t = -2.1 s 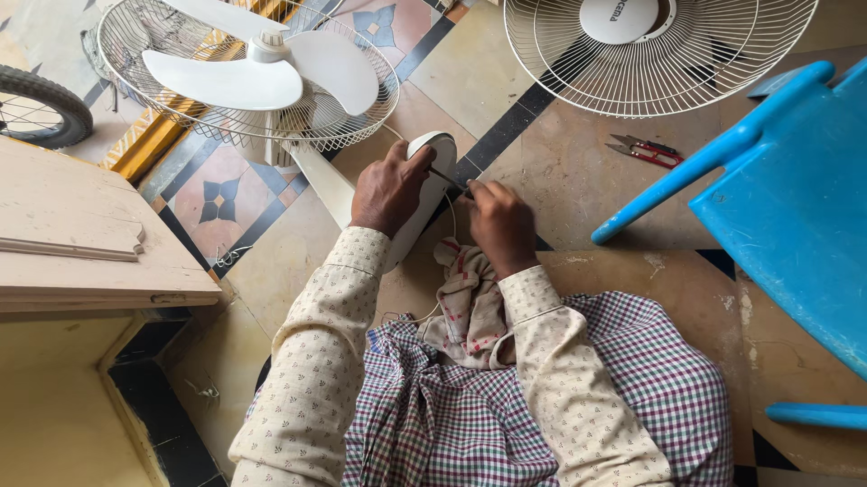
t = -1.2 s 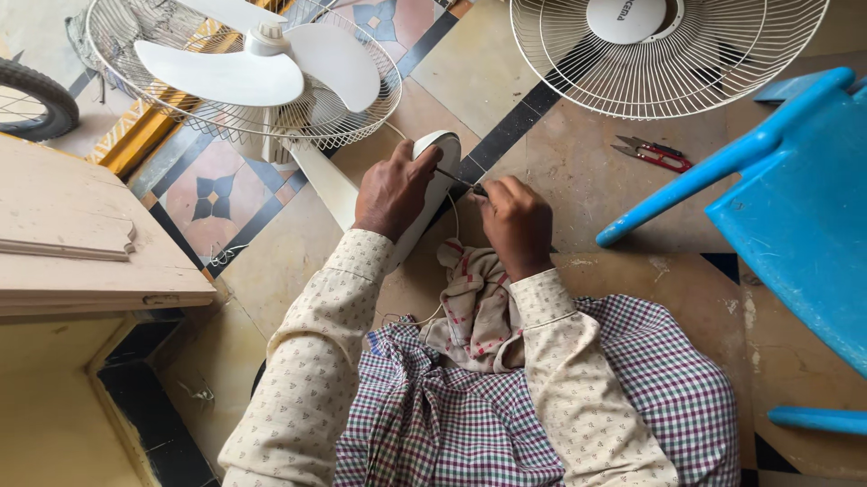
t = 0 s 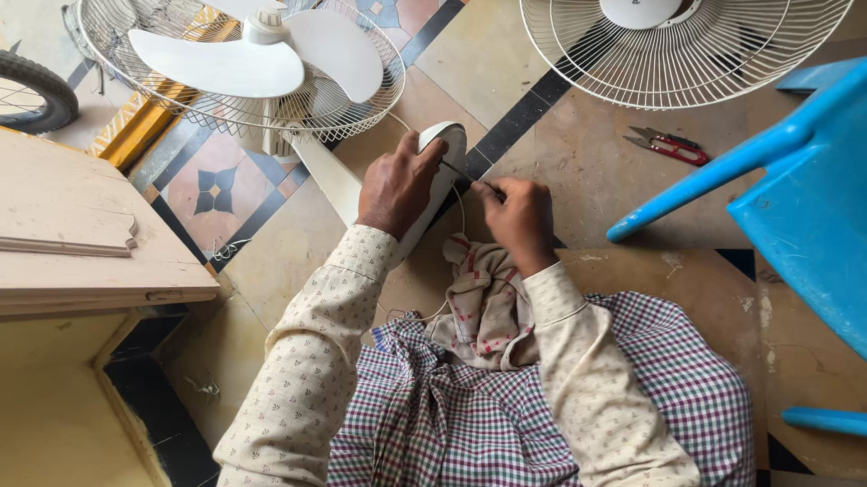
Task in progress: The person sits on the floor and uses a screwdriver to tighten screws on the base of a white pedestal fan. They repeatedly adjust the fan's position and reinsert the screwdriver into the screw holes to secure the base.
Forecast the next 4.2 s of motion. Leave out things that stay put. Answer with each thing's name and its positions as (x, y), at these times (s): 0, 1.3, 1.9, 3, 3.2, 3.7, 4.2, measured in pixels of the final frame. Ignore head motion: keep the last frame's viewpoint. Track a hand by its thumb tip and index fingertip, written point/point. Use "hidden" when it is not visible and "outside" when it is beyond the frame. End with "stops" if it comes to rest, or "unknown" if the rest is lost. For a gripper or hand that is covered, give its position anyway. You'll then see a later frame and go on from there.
black-handled screwdriver: (477, 184) (471, 176) (474, 180) (442, 181) (367, 198) hidden hidden
left hand: (431, 167)/(438, 142) (436, 162)/(436, 141) (433, 165)/(435, 144) (385, 243)/(344, 201) (384, 239)/(345, 205) (374, 242)/(343, 213) (388, 253)/(361, 221)
right hand: (475, 185)/(487, 187) (472, 183)/(478, 173) (470, 189)/(478, 173) (418, 198)/(429, 165) (381, 222)/(352, 183) (384, 211)/(363, 190) (567, 211)/(580, 211)

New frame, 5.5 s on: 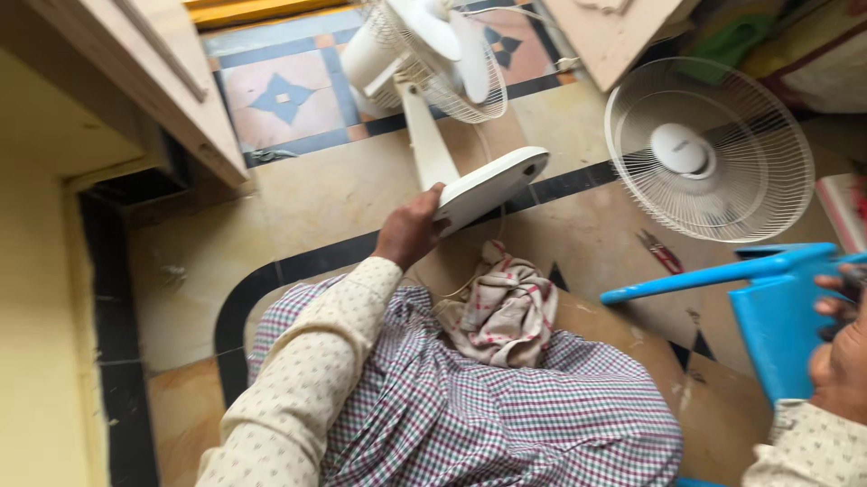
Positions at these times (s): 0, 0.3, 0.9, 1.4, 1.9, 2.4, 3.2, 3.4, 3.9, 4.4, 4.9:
white pedestal fan: (419, 116) (417, 110) (428, 99) (436, 86) (433, 87) (436, 81) (434, 79) (433, 79) (436, 77) (433, 82) (440, 88)
black-handled screwdriver: hidden (597, 246) (507, 240) (477, 225) (480, 221) (478, 215) (473, 215) (468, 217) (473, 208) (476, 209) (494, 232)
black rubber foot: hidden hidden (491, 238) (462, 214) (461, 203) (460, 193) (456, 191) (455, 189) (454, 189) (453, 189) (448, 195)
left hand: (448, 225)/(440, 184) (445, 221)/(438, 181) (445, 212)/(439, 171) (450, 201)/(445, 160) (450, 198)/(445, 158) (445, 202)/(452, 142) (445, 204)/(459, 142) (443, 201)/(459, 140) (441, 192)/(471, 164) (446, 194)/(442, 185) (453, 193)/(452, 186)
right hand: (862, 284)/(856, 276) (575, 244)/(572, 230) (495, 239)/(496, 228) (458, 222)/(462, 208) (469, 207)/(468, 208) (460, 201)/(460, 201) (456, 194)/(459, 196) (452, 196)/(456, 196) (451, 190)/(463, 190) (449, 192)/(457, 190) (491, 248)/(494, 223)

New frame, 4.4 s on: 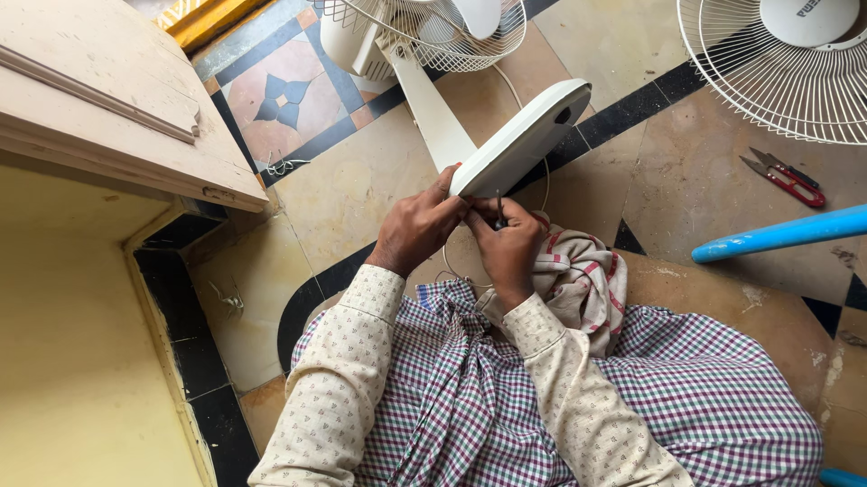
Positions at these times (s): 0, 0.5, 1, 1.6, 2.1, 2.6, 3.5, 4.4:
black-handled screwdriver: (500, 219) (525, 247) (499, 249) (504, 242) (507, 246) (499, 241) stops
right hand: (464, 207)/(473, 202) (524, 266)/(523, 236) (498, 257)/(496, 238) (505, 252)/(503, 235) (505, 256)/(509, 228) (499, 247)/(506, 232) (512, 249)/(508, 231) (502, 239)/(503, 247)

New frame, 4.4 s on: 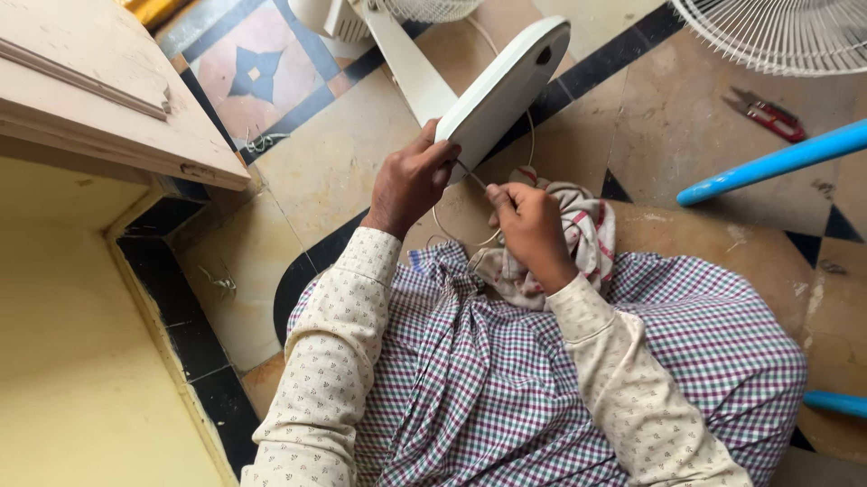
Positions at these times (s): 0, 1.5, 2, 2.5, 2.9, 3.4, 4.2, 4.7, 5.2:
white pedestal fan: (397, 49) (390, 50) (384, 51) (382, 42) (382, 39) (386, 46) (408, 54) (404, 57) (402, 60)
right hand: (489, 193)/(491, 203) (479, 214)/(494, 183) (487, 197)/(494, 181) (490, 204)/(490, 189) (479, 208)/(495, 195) (505, 207)/(493, 176) (483, 203)/(492, 181) (493, 207)/(483, 184) (482, 205)/(490, 187)

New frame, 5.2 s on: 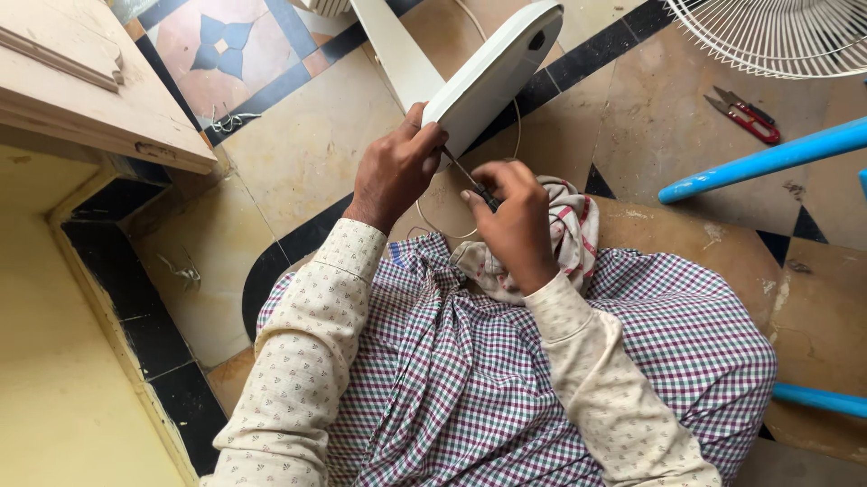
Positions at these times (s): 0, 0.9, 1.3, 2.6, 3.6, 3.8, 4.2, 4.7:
white pedestal fan: (385, 32) (400, 33) (395, 38) (384, 32) (377, 24) (372, 20) stops
right hand: (468, 196)/(477, 177) (477, 190)/(482, 169) (473, 190)/(479, 169) (470, 191)/(486, 176) (483, 202)/(460, 168) (467, 194)/(463, 167) (470, 195)/(470, 172) (464, 186)/(465, 175)

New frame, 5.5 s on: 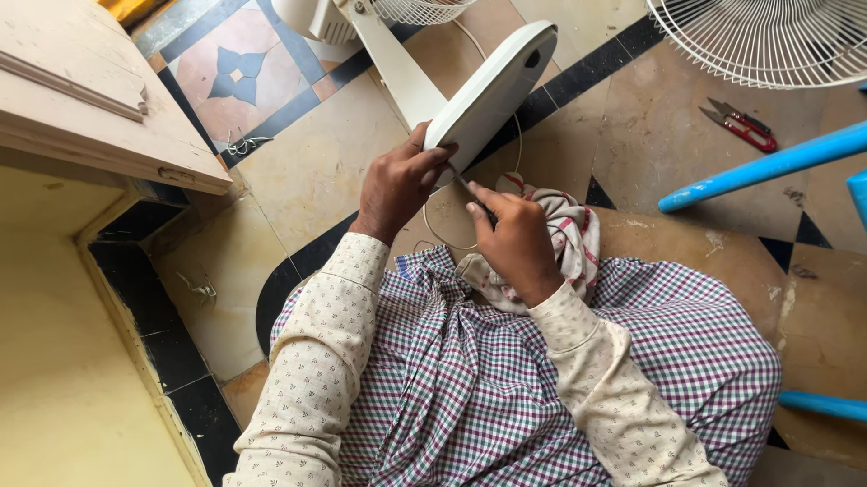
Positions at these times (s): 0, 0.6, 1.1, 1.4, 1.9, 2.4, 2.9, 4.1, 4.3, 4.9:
black-handled screwdriver: (471, 193) (470, 189) (469, 186) (468, 190) (476, 194) (477, 191) (477, 189) (505, 182) (468, 166) (477, 156)
left hand: (446, 161)/(451, 150) (442, 161)/(451, 147) (445, 159)/(453, 147) (445, 158)/(453, 148) (448, 163)/(454, 150) (444, 165)/(444, 154) (450, 166)/(443, 155) (439, 169)/(434, 126) (422, 173)/(428, 112) (437, 171)/(400, 92)
right hand: (469, 206)/(469, 182) (476, 209)/(471, 183) (481, 204)/(474, 176) (480, 214)/(471, 180) (474, 204)/(472, 190) (475, 201)/(485, 192) (478, 207)/(481, 180) (496, 193)/(505, 188) (452, 181)/(473, 163) (462, 162)/(477, 151)

